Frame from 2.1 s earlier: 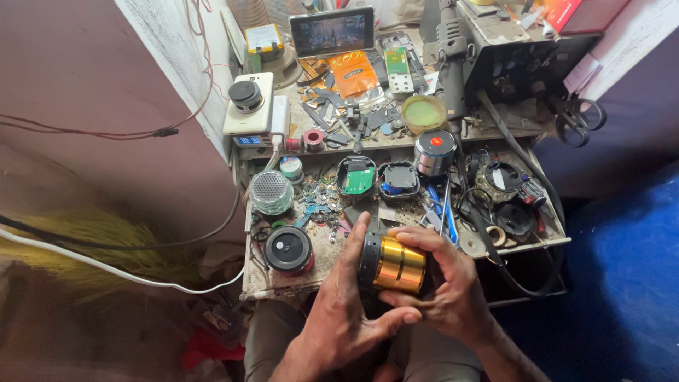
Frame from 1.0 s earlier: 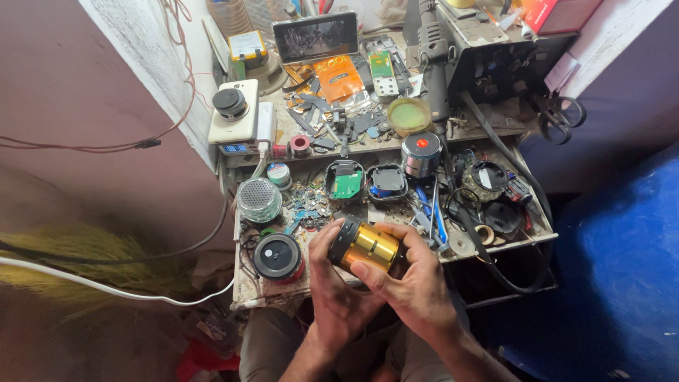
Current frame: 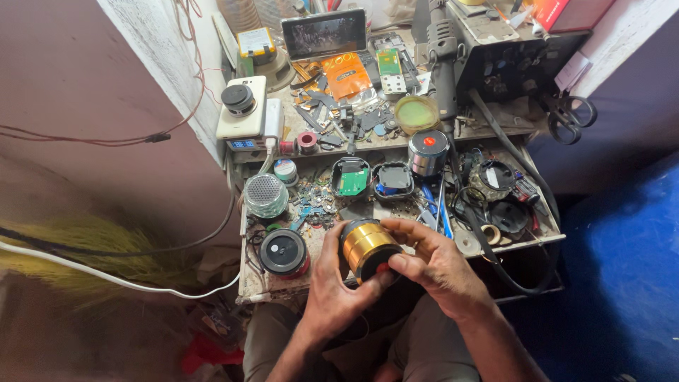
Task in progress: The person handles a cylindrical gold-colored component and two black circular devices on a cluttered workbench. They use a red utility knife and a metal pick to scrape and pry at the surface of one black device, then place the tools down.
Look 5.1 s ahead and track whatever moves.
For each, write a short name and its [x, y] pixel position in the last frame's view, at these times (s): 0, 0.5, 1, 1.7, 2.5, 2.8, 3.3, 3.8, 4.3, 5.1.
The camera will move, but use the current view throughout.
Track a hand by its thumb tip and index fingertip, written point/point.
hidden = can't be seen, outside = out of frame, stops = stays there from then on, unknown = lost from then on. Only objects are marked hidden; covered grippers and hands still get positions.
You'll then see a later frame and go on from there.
gold cylindrical speaker: [369, 249] [371, 249] [370, 264] [316, 346] [261, 360] [261, 350] [268, 347] [346, 327] [375, 368] [338, 306]
thin yellow rubber band: hidden hidden hidden hidden hidden hidden [323, 230] [351, 270] [380, 302] [335, 297]
left hand: [388, 277]/[352, 222] [386, 270]/[355, 221] [393, 294]/[356, 235] [335, 376]/[299, 311] outside/[244, 321] [270, 378]/[246, 311] [277, 378]/[242, 298] [345, 369]/[343, 263] outside/[389, 319] [355, 333]/[322, 274]
right hand: [394, 260]/[381, 226] [398, 261]/[381, 222] [415, 297]/[390, 237] [366, 261]/[366, 253] [311, 245]/[299, 238] [316, 248]/[303, 242] [322, 235]/[322, 226] [365, 273]/[373, 259] [365, 272]/[359, 267] [381, 381]/[354, 309]

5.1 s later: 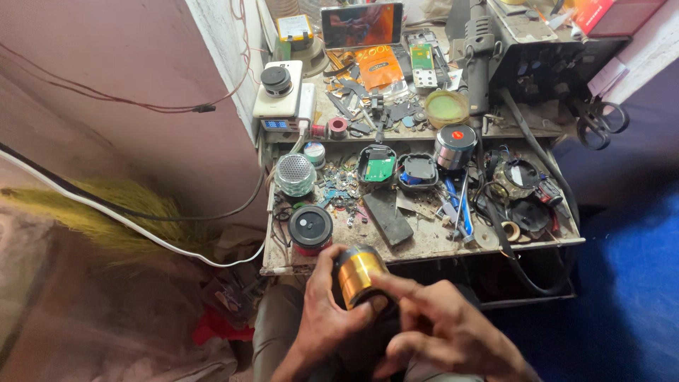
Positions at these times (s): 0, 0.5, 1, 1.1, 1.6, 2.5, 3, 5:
gold cylindrical speaker: [362, 279] [361, 270] [377, 272] [371, 273] [358, 272] [361, 267] [345, 260] [332, 87]
thin yellow rubber band: [361, 270] [345, 280] [364, 276] [361, 275] [374, 282] [384, 276] [361, 262] hidden
left hand: [378, 304]/[348, 250] [365, 286]/[337, 242] [380, 310]/[348, 247] [382, 305]/[348, 245] [371, 304]/[345, 246] [372, 304]/[339, 246] [351, 290]/[321, 235] [348, 327]/[353, 317]
right hand: [401, 349]/[378, 282] [383, 308]/[381, 275] [400, 304]/[381, 254] [392, 308]/[379, 258] [379, 314]/[365, 261] [386, 295]/[359, 259] [393, 310]/[394, 227] [319, 106]/[353, 47]

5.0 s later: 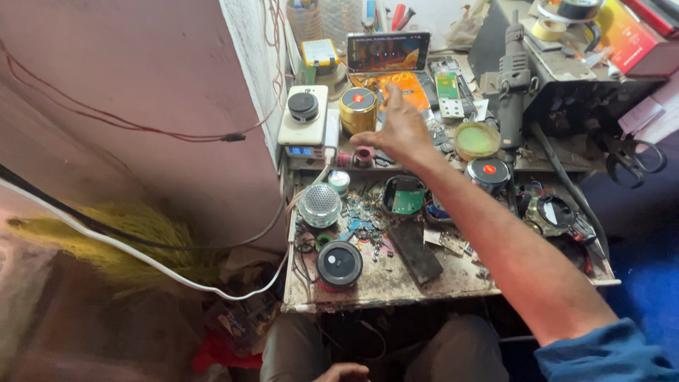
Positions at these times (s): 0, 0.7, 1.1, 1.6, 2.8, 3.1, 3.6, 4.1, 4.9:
left hand: [374, 373]/[378, 360] outside outside outside outside [324, 374]/[323, 359] outside outside/[335, 373] [360, 289]/[325, 241]
right hand: [350, 137]/[388, 78] outside [515, 370]/outside outside outside outside/[409, 380] outside outside outside

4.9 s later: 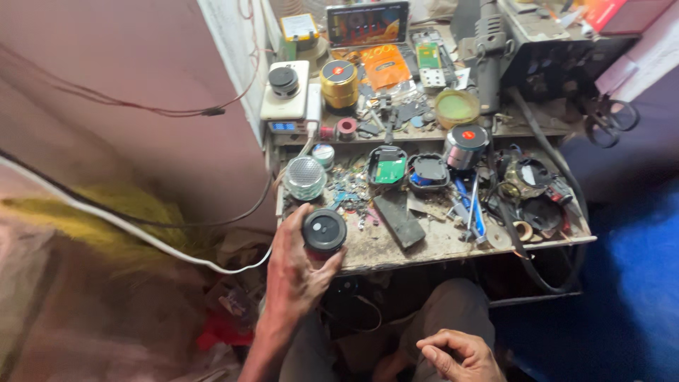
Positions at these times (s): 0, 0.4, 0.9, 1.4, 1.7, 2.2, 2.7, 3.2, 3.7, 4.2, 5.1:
silver cylindrical speaker with black ends: [466, 146] [466, 146] [465, 145] [471, 146] [502, 125] [515, 142] [435, 238] [400, 243] [398, 250] [393, 261] [386, 259]
left hand: [342, 250]/[305, 205] [346, 243]/[298, 203] [347, 243]/[305, 205] [345, 244]/[304, 207] [345, 244]/[303, 207] [345, 247]/[303, 208] [352, 252]/[300, 211] [392, 276]/[372, 231] [395, 271]/[363, 224] [401, 288]/[370, 226] [402, 267]/[345, 216]
right hand: [428, 353]/[423, 349] [468, 297]/[460, 289] [453, 155]/[476, 115] [455, 158]/[483, 114] [487, 135]/[522, 104] [548, 158]/[518, 140] [419, 271]/[424, 227] [396, 278]/[395, 232] [413, 271]/[393, 246] [401, 294]/[392, 244] [405, 281]/[391, 250]

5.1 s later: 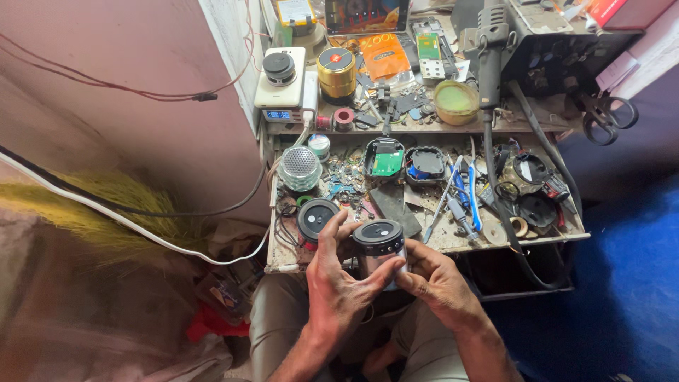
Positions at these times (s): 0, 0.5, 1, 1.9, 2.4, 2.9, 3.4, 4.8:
silver cylindrical speaker with black ends: [381, 253] [376, 245] [379, 239] [382, 231] stops
left hand: [398, 262]/[340, 208] [397, 257]/[351, 214] [395, 255]/[364, 213] [392, 253]/[388, 231] [385, 258]/[387, 233] [385, 257]/[385, 233] [360, 278]/[357, 268] [343, 285]/[341, 279]
right hand: [400, 275]/[387, 244] [438, 228]/[443, 215] [440, 221]/[446, 206] [475, 212]/[477, 207] [466, 216]/[474, 212] [441, 224]/[454, 232] [493, 227]/[498, 226] [558, 207]/[564, 214]

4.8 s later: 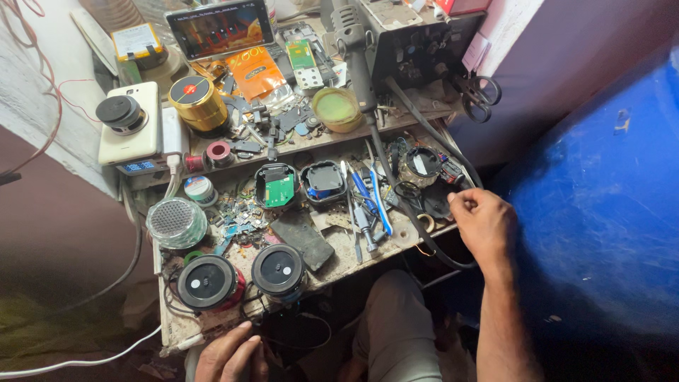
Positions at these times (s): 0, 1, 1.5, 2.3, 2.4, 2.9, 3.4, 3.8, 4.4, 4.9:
dismantled translucent speaker with black cap: [420, 167] [419, 154] [417, 161] [408, 104] [374, 80] [250, 49] [230, 68] [236, 69] [249, 69] [249, 69]
left hand: [259, 341]/[253, 337] [259, 344]/[254, 339] [258, 347]/[252, 344] [256, 348]/[250, 345] [254, 346]/[247, 346] [261, 343]/[257, 332] [264, 336]/[258, 325] [261, 334]/[254, 321] [279, 341]/[275, 332] [300, 354]/[296, 348]
right hand: [453, 195]/[460, 199] [401, 174]/[430, 142] [404, 180]/[405, 144] [401, 123]/[402, 68] [365, 101]/[367, 41] [219, 59]/[222, 0] [196, 75]/[191, 24] [214, 93]/[192, 20] [457, 77]/[466, 47] [434, 195]/[445, 193]

